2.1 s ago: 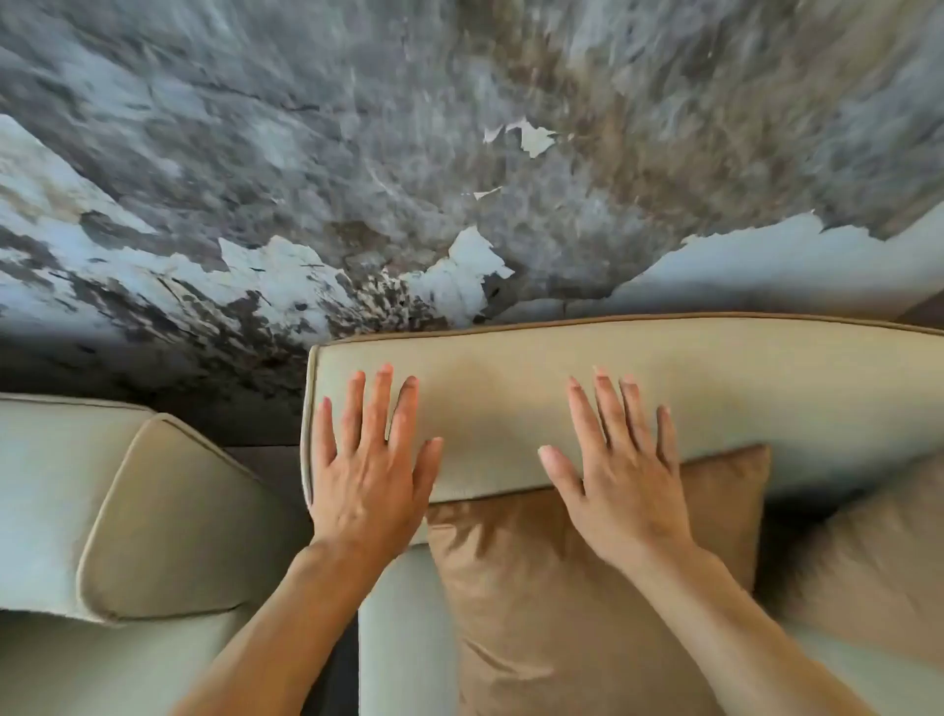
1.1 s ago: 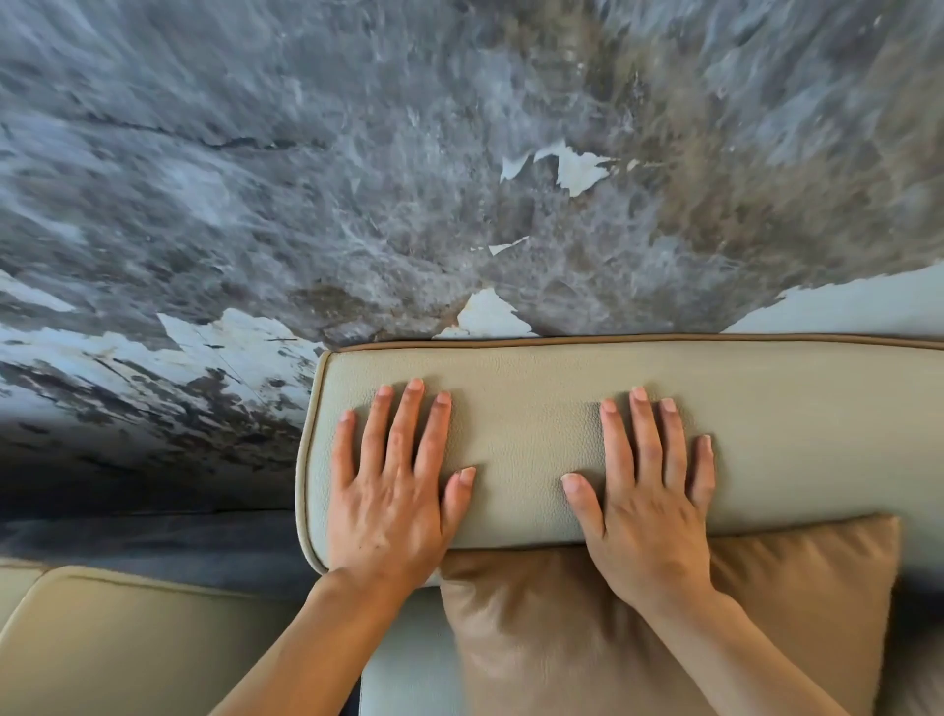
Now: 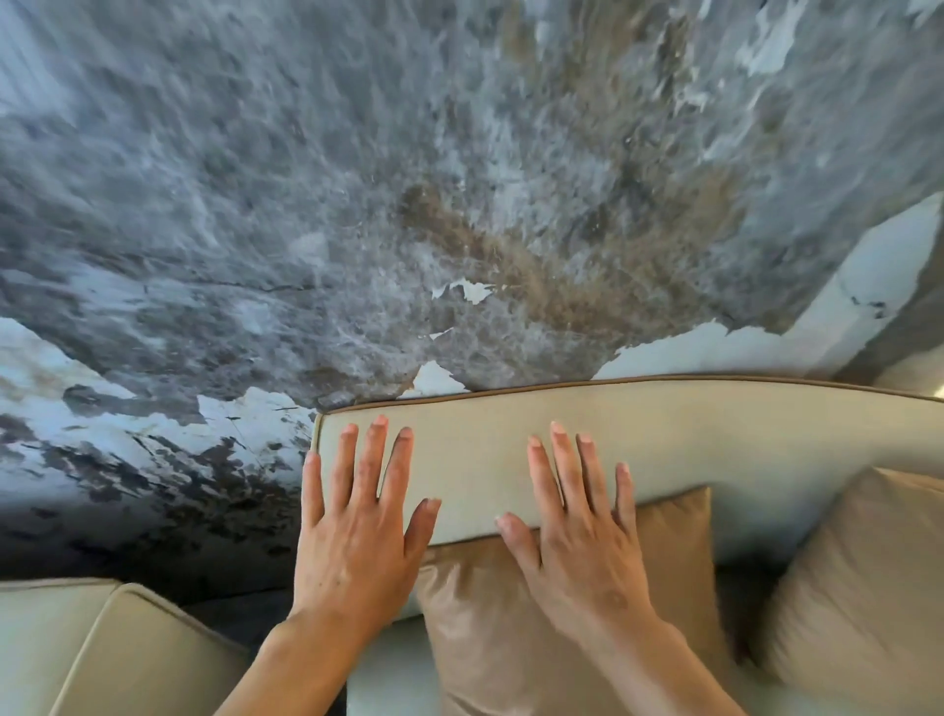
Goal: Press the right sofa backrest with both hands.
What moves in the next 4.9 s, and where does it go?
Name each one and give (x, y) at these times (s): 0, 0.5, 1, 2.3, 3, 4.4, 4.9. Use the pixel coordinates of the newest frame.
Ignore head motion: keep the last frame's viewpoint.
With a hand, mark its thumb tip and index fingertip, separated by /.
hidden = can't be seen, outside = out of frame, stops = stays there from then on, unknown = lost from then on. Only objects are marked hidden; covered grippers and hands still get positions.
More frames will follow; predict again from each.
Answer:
beige leather sofa section with cream cushions: (81, 664) (81, 664) (81, 664) (81, 664) (81, 664) outside outside

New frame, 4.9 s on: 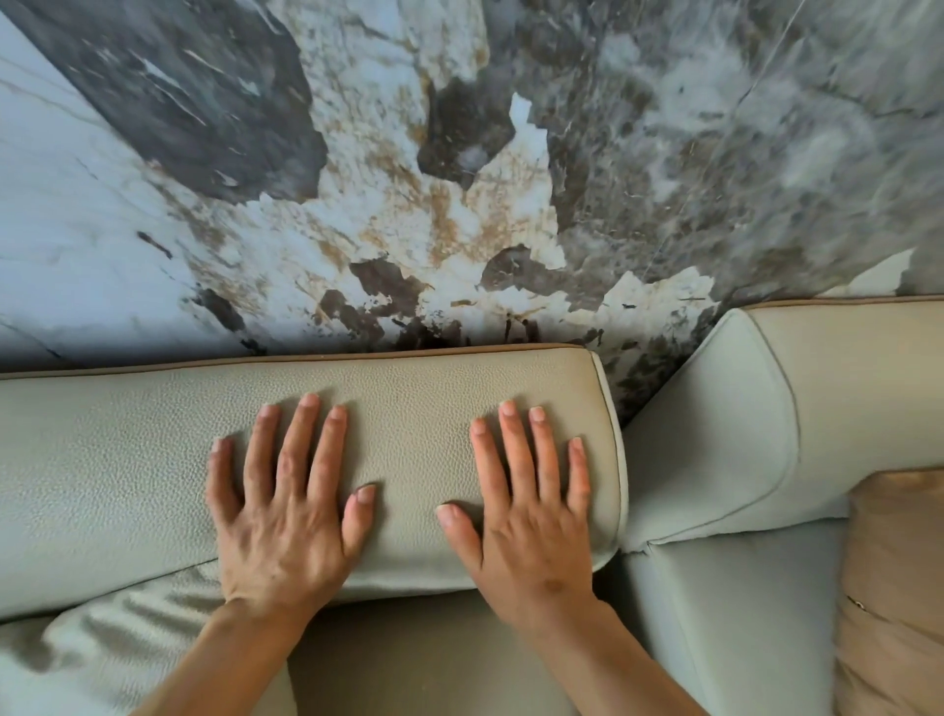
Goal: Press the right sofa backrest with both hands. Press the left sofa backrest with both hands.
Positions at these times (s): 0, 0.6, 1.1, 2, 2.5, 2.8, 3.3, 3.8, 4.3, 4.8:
beige leather sofa section with cream cushions: (170, 524) (180, 453) (164, 487) outside stops
left hand: (359, 473)/(318, 405) (357, 424)/(318, 361) (361, 423)/(326, 363) unknown
right hand: (447, 497)/(489, 416) (437, 444)/(472, 368) (442, 447)/(477, 368) unknown

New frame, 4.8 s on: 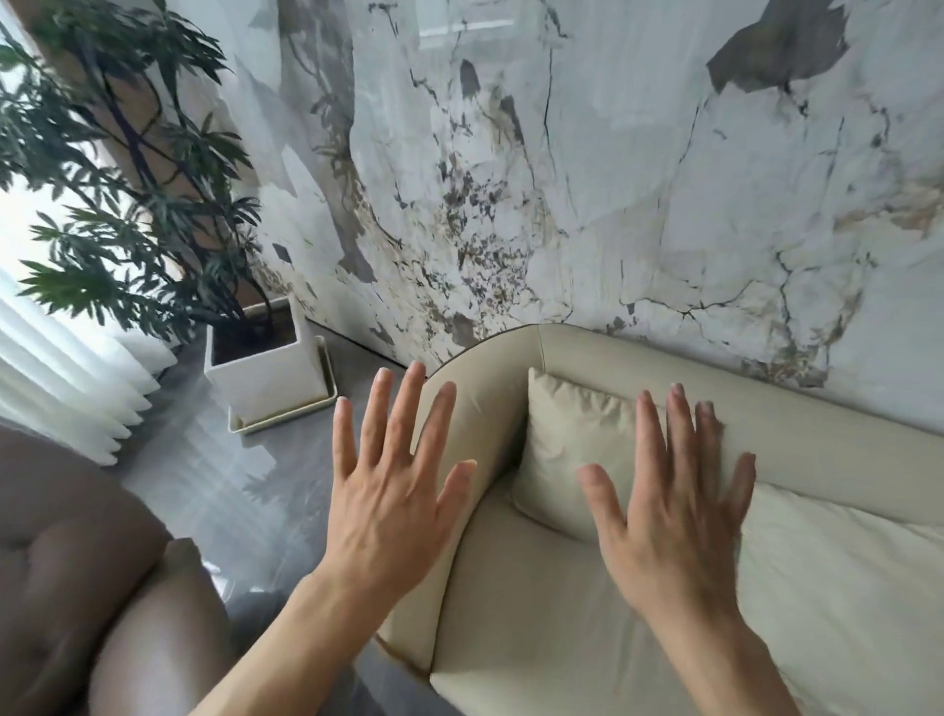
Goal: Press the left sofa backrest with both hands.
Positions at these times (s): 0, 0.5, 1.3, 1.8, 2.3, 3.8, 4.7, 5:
beige leather sofa section with cream cushions: (612, 613) (612, 613) (612, 613) (753, 480) (752, 481) (694, 632) stops
left hand: (458, 461)/(438, 390) (484, 342)/(485, 301) (560, 369)/(557, 348) (564, 372)/(566, 347) (573, 358)/(575, 337) (451, 265)/(460, 233) (354, 228)/(372, 206) (357, 211)/(378, 192)
right hand: (596, 464)/(652, 402) (552, 345)/(601, 318) (590, 372)/(618, 362) (594, 380)/(621, 360) (601, 368)/(628, 351) (490, 267)/(535, 246) (372, 232)/(409, 216) (361, 205)/(401, 199)

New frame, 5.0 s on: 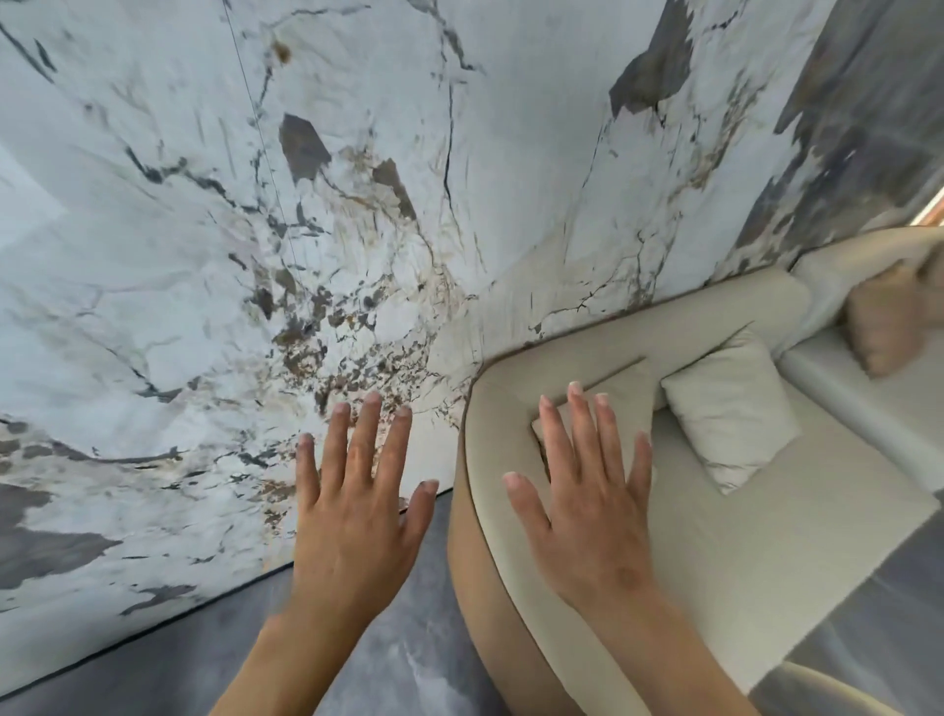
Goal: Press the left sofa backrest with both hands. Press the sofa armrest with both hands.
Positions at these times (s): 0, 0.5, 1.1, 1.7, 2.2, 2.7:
beige leather sofa section with cream cushions: (686, 502) (686, 502) (686, 502) (686, 502) (620, 477) (641, 462)
left hand: (422, 483)/(395, 418) (514, 389)/(504, 344) (540, 447)/(560, 413) (519, 511)/(535, 489) (525, 509)/(541, 494) (556, 494)/(569, 485)
right hand: (516, 466)/(550, 402) (580, 401)/(623, 365) (611, 490)/(676, 493) (535, 554)/(572, 561) (541, 557)/(576, 553) (576, 542)/(608, 540)

